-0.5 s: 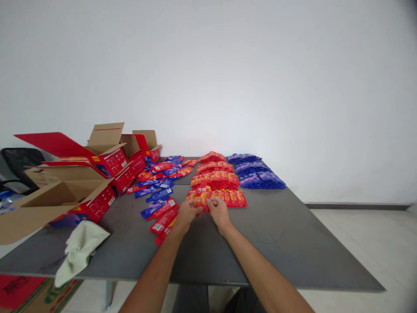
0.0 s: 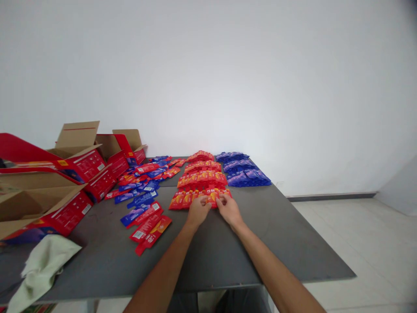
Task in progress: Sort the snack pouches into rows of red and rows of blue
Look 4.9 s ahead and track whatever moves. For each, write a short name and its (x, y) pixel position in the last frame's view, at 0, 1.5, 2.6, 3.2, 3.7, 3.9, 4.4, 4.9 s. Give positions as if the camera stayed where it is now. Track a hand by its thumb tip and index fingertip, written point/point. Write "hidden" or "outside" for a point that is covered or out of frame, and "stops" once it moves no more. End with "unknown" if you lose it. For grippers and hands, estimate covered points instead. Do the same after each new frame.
red snack pouch: (155, 233) (155, 233) hidden (172, 226) (193, 199) (197, 194) (197, 203) (198, 205)
left hand: (211, 204)/(209, 196) (214, 205)/(216, 197) (162, 209)/(164, 210) (171, 203)/(174, 207) unknown
right hand: (217, 199)/(217, 196) (220, 205)/(217, 196) (167, 229)/(160, 230) (183, 217)/(175, 218) (203, 194)/(198, 195) (206, 193)/(202, 195) (202, 194)/(203, 204) unknown

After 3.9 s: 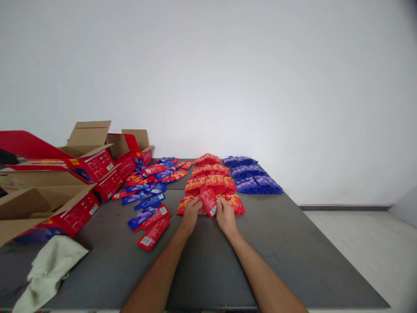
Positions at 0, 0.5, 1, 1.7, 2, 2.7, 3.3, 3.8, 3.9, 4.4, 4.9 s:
red snack pouch: (208, 201) (208, 210) (209, 212) (208, 225) (209, 231) (207, 207) (211, 209) (212, 207) (210, 204) (216, 217) (219, 217)
left hand: (203, 200)/(208, 199) (206, 203)/(205, 212) (204, 204)/(207, 214) (206, 204)/(206, 212) (213, 211)/(211, 217) (211, 207)/(209, 208) (218, 222)/(215, 211) (217, 219)/(213, 200) (211, 214)/(211, 200) (216, 217)/(216, 214) (218, 220)/(217, 222)
right hand: (218, 200)/(213, 202) (214, 202)/(214, 211) unknown

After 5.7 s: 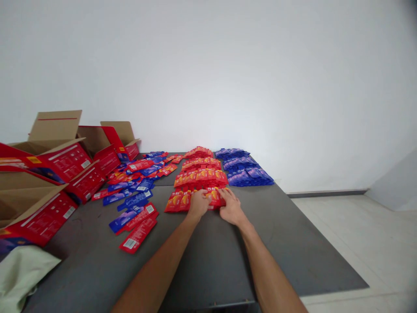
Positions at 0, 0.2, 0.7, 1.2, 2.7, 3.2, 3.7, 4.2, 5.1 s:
red snack pouch: (139, 235) (139, 235) (139, 235) (139, 235) (173, 216) (187, 211) (191, 214) (195, 207) (200, 196)
left hand: (212, 198)/(209, 191) (212, 198)/(210, 191) (213, 199)/(213, 202) (201, 205)/(202, 199) (165, 201)/(167, 203) (186, 192)/(184, 198) (186, 190)/(185, 201) (193, 197)/(188, 207) (195, 199)/(197, 199)
right hand: (224, 210)/(218, 191) (220, 211)/(217, 193) (217, 207)/(217, 194) (212, 206)/(211, 195) (180, 203)/(178, 210) (193, 199)/(193, 207) (196, 197)/(199, 207) (202, 195)/(203, 205) (217, 200)/(214, 189)

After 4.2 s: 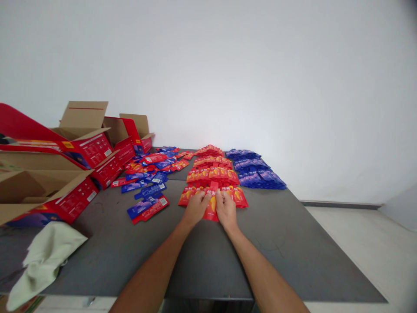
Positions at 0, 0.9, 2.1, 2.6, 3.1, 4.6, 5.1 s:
red snack pouch: (211, 203) (215, 193) (219, 193) (220, 195) (221, 195) hidden hidden
red snack pouch: (152, 210) (152, 210) (152, 210) (152, 210) (152, 210) (154, 210) (162, 204)
left hand: (210, 194)/(205, 203) (211, 195)/(213, 195) (216, 198)/(215, 192) (220, 204)/(220, 193) (218, 205)/(221, 194) (144, 217)/(148, 206) (152, 207)/(153, 205)
right hand: (219, 192)/(219, 202) (232, 198)/(228, 188) (222, 205)/(223, 193) (223, 205)/(224, 193) (223, 205)/(224, 194) (155, 212)/(146, 207) (169, 203)/(167, 203)

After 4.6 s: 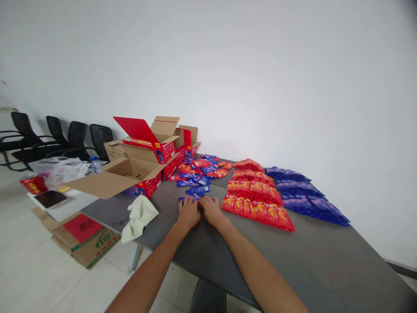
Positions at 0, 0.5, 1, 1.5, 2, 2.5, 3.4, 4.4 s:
red snack pouch: (200, 207) (210, 204) (230, 214) (245, 209) (252, 207) (256, 208) (256, 209) hidden
left hand: (196, 210)/(198, 202) (206, 203)/(206, 202) (222, 202)/(219, 199) (243, 210)/(237, 198) (246, 206)/(248, 200) (253, 209)/(253, 207) (254, 212)/(255, 206) (204, 203)/(205, 193)
right hand: (204, 208)/(197, 203) (218, 203)/(215, 203) (237, 211)/(234, 212) (255, 208)/(252, 202) (255, 217)/(255, 208) (258, 218)/(257, 211) (256, 220)/(256, 208) (212, 210)/(211, 201)

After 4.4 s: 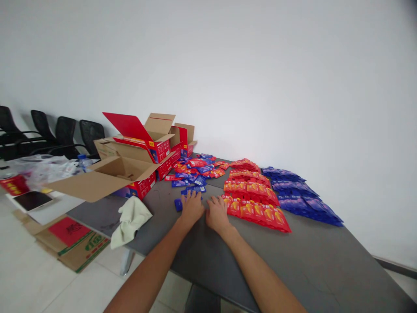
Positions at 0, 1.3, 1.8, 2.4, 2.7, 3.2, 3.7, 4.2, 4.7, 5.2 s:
blue snack pouch: (182, 203) (231, 231) (241, 236) stops
blue snack pouch: (194, 190) (194, 190) (194, 190) (194, 190) (193, 190) (197, 203) (205, 207) (215, 228) (231, 234) (235, 237)
left hand: (200, 205)/(201, 194) (234, 232)/(232, 234) (243, 237)/(240, 246) (213, 205)/(212, 201) (209, 197)/(204, 190) (216, 211)/(211, 213) (214, 221)/(208, 211) (218, 220)/(215, 218) (228, 235)/(228, 226) (237, 238)/(237, 232)
right hand: (209, 212)/(207, 202) (243, 238)/(244, 234) (258, 248)/(257, 243) (254, 247)/(251, 241) (253, 246)/(250, 239) (253, 247)/(250, 242) (253, 247)/(252, 247) (253, 248)/(252, 248) (254, 249)/(252, 249) (254, 251)/(249, 240)

